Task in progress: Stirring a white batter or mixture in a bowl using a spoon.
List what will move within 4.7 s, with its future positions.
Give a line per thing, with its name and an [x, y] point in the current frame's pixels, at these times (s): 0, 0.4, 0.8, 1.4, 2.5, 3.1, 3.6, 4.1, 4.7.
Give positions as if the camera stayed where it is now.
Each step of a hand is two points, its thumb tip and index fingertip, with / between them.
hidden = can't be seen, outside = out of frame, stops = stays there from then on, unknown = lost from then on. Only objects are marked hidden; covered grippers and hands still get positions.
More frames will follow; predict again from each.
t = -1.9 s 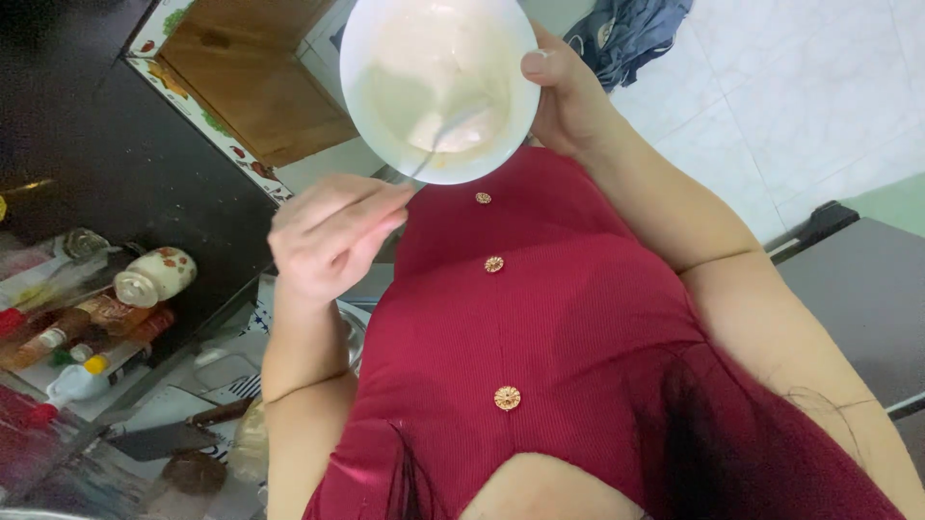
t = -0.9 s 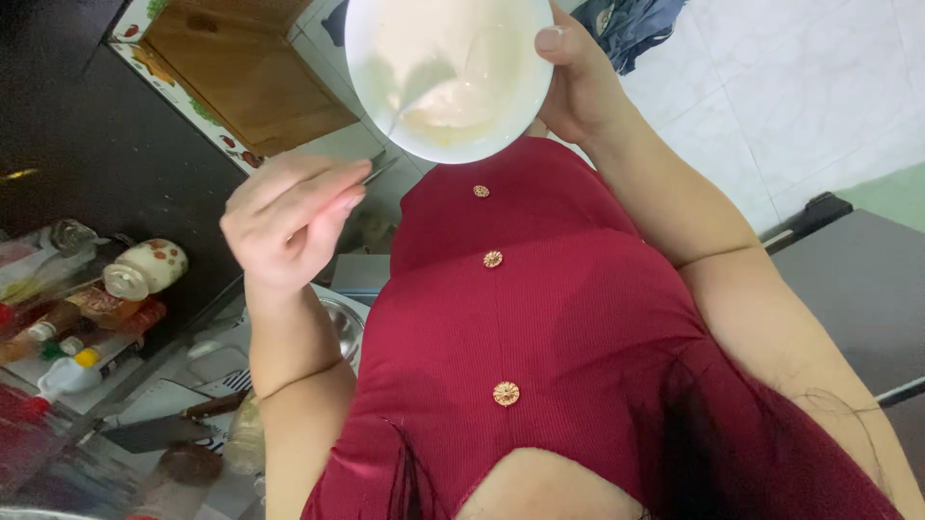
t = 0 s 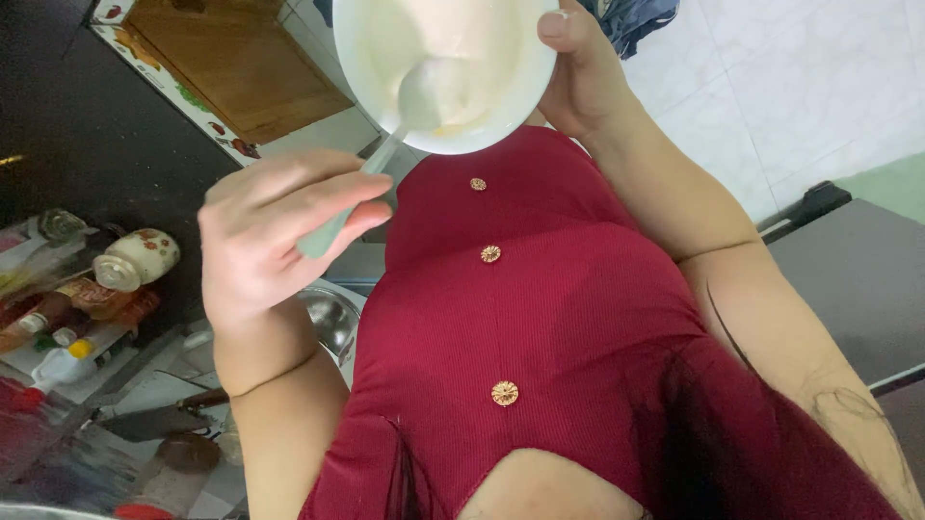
metal spoon: [379, 159] [387, 154] [419, 157] [393, 147] [376, 143] [353, 145] [371, 147] [400, 103] [372, 100]
left hand: [395, 214]/[376, 180] [370, 189]/[358, 174] [419, 191]/[410, 176] [360, 176]/[366, 169] [339, 171]/[343, 162] [305, 176]/[322, 171] [329, 170]/[338, 169] [381, 133]/[381, 122] [327, 124]/[345, 112]
right hand: [549, 22]/outside [546, 32]/outside [528, 29]/outside [536, 37]/outside [537, 49]/outside [540, 54]/outside stops

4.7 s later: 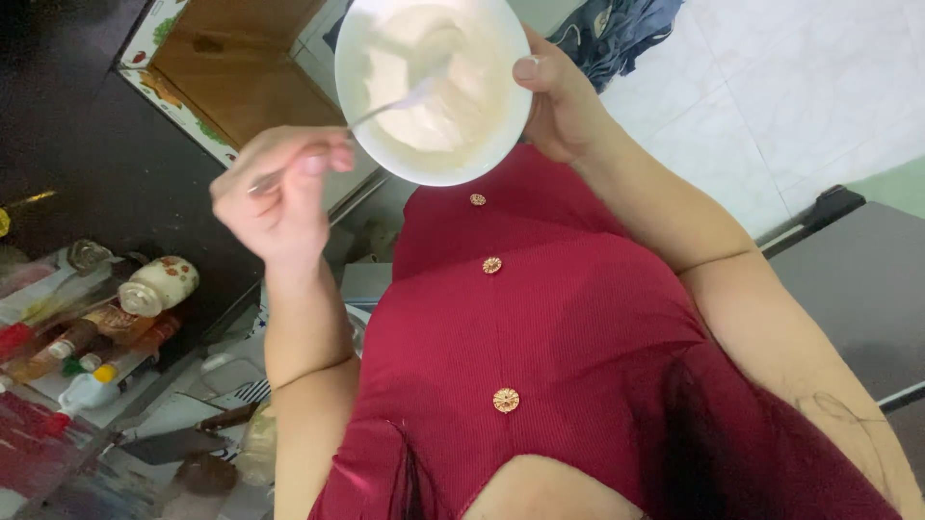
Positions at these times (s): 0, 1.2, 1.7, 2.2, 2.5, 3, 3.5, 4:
white bowl of batter: [434, 81] [436, 75] [429, 78] [431, 74] [432, 83] [443, 57] [439, 71] [447, 77]
metal spoon: [358, 120] [361, 135] [411, 165] [352, 128] [330, 85] [374, 134] [400, 144] [414, 146]
left hand: [316, 144]/[333, 133] [347, 163]/[349, 148] [408, 209]/[405, 194] [336, 157]/[342, 144] [297, 105]/[304, 99] [342, 151]/[356, 150] [361, 161]/[374, 157] [403, 181]/[395, 170]
right hand: [522, 67]/[474, 11] [524, 60]/[467, 10] [517, 53]/[459, 9] [521, 57]/[466, 11] [522, 60]/[460, 16] [533, 51]/outside [535, 55]/[482, 4] [536, 58]/[485, 6]

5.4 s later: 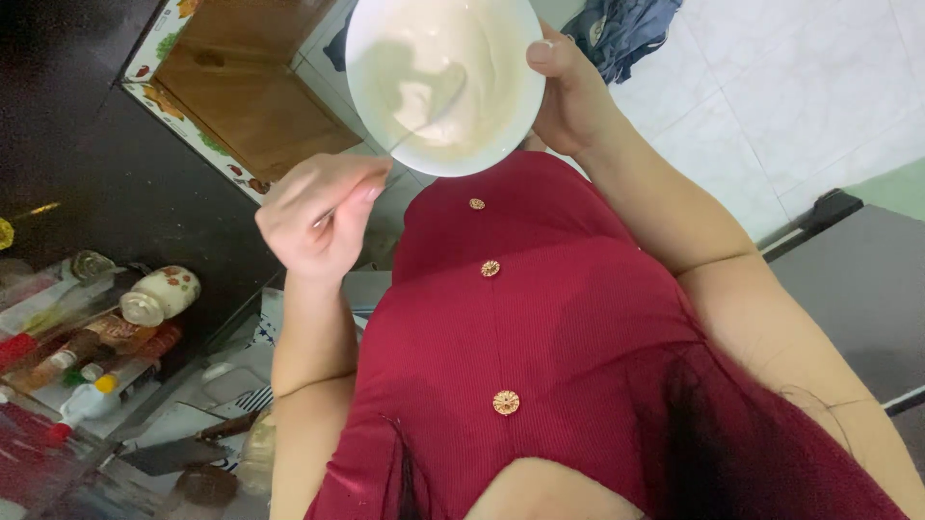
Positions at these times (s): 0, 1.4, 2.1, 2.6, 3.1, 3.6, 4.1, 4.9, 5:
white bowl of batter: [445, 72] [444, 72] [441, 76] [439, 78] [435, 75] [436, 80] [436, 89] [438, 51] [441, 55]
metal spoon: [396, 146] [349, 129] [384, 150] [382, 124] [360, 125] [398, 146] [397, 142] [395, 127] [415, 142]
left hand: [378, 172]/[376, 166] [318, 159]/[324, 156] [376, 184]/[371, 169] [360, 166]/[366, 151] [341, 170]/[341, 158] [374, 182]/[382, 172] [378, 184]/[387, 178] [376, 179]/[374, 150] [393, 185]/[396, 158]
right hand: [538, 51]/[487, 6] [536, 56]/[486, 5] [531, 57]/[477, 10] [528, 58]/[473, 10] [527, 52]/[470, 9] [524, 55]/[469, 10] [518, 60]/[464, 17] [520, 61]/[490, 6] [524, 58]/[491, 3]

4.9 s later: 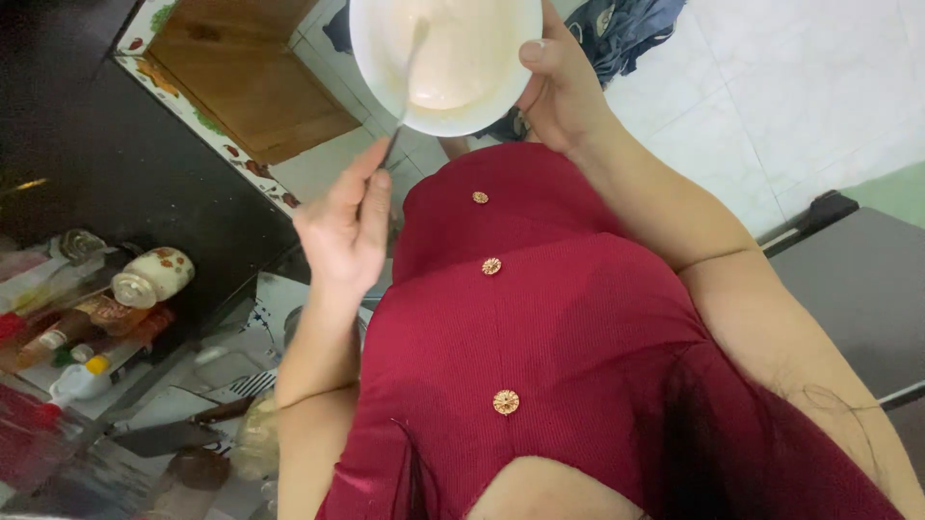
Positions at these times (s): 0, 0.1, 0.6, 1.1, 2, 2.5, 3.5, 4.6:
white bowl of batter: [447, 39] [450, 43] [438, 64] [445, 73] [443, 85] [434, 88] [428, 93] [431, 72]
metal spoon: [400, 118] [421, 135] [388, 121] [393, 152] [397, 154] [381, 166] [388, 148] [476, 171]
left hand: [380, 172]/[378, 142] [398, 179]/[401, 150] [362, 163]/[364, 136] [374, 202]/[366, 185] [407, 216]/[397, 193] [340, 193]/[339, 191] [348, 167]/[344, 174] [501, 225]/[481, 208]
right hand: [532, 53]/outside [536, 50]/outside [530, 51]/outside [540, 56]/[481, 4] [536, 67]/[479, 18] [522, 82]/[475, 32] [514, 91]/[469, 38] [528, 62]/[474, 11]

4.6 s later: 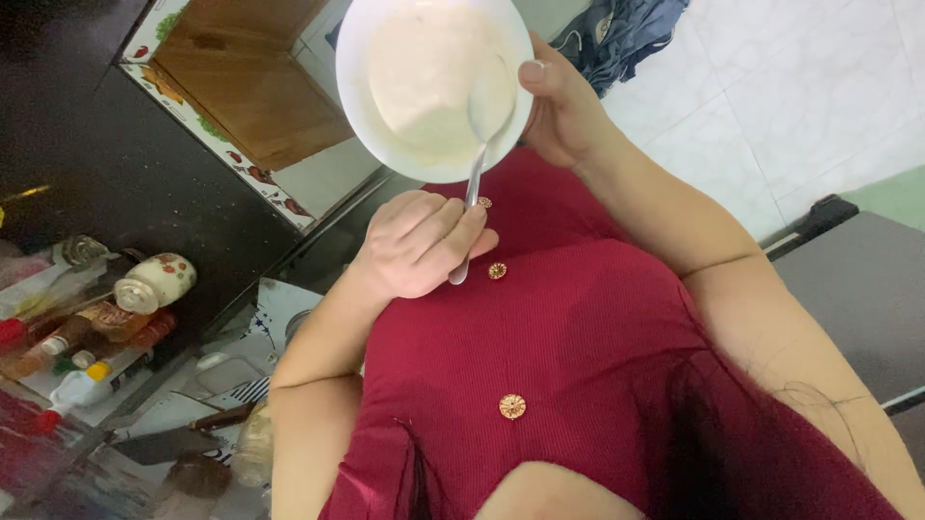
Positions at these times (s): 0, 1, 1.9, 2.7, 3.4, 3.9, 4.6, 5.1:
white bowl of batter: [434, 78] [453, 78] [458, 68] [462, 74] [458, 74] [461, 61] [456, 74] [455, 74]
metal spoon: [476, 175] [396, 113] [385, 118] [424, 148] [362, 82] [425, 153] [404, 108] [400, 123]
left hand: [499, 229]/[480, 211] [387, 154]/[377, 147] [359, 165]/[366, 155] [378, 195]/[386, 186] [319, 124]/[334, 115] [404, 185]/[410, 172] [379, 166]/[393, 148] [360, 163]/[369, 157]
right hand: [529, 71]/[477, 21] [548, 70]/[491, 15] [553, 63]/[504, 8] [554, 65]/[502, 16] [553, 68]/[501, 12] [553, 59]/[512, 8] [550, 61]/[499, 10] [549, 63]/[499, 9]

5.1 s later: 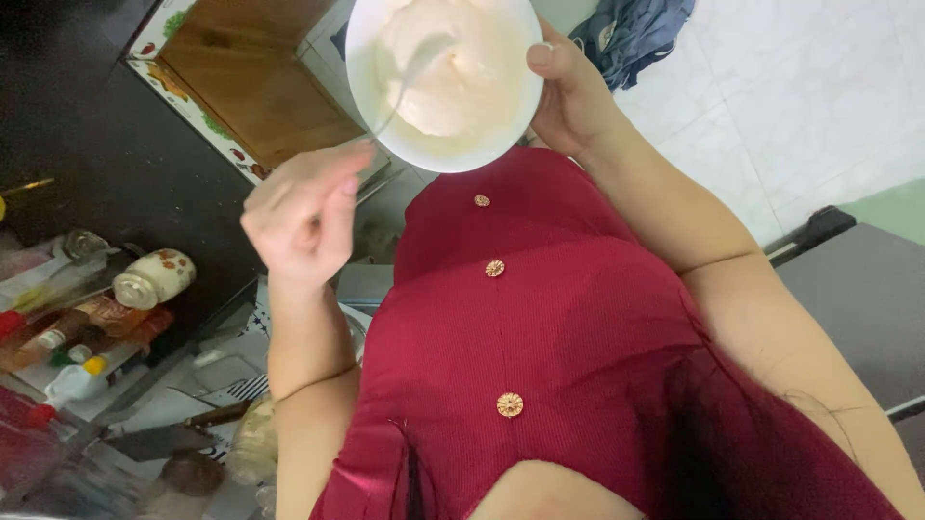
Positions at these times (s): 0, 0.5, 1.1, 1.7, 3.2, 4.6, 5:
metal spoon: [387, 120] [388, 154] [422, 136] [434, 159] [383, 131] [434, 168] [413, 163]
left hand: [349, 163]/[358, 156] [388, 200]/[362, 175] [393, 180]/[393, 164] [412, 216]/[404, 193] [364, 166]/[359, 151] [431, 222]/[413, 197] [376, 205]/[369, 189]
right hand: [539, 51]/outside [539, 49]/[481, 3] [532, 43]/[486, 1] [538, 38]/outside [531, 58]/[476, 10] [518, 41]/[472, 24] [524, 44]/[482, 15]

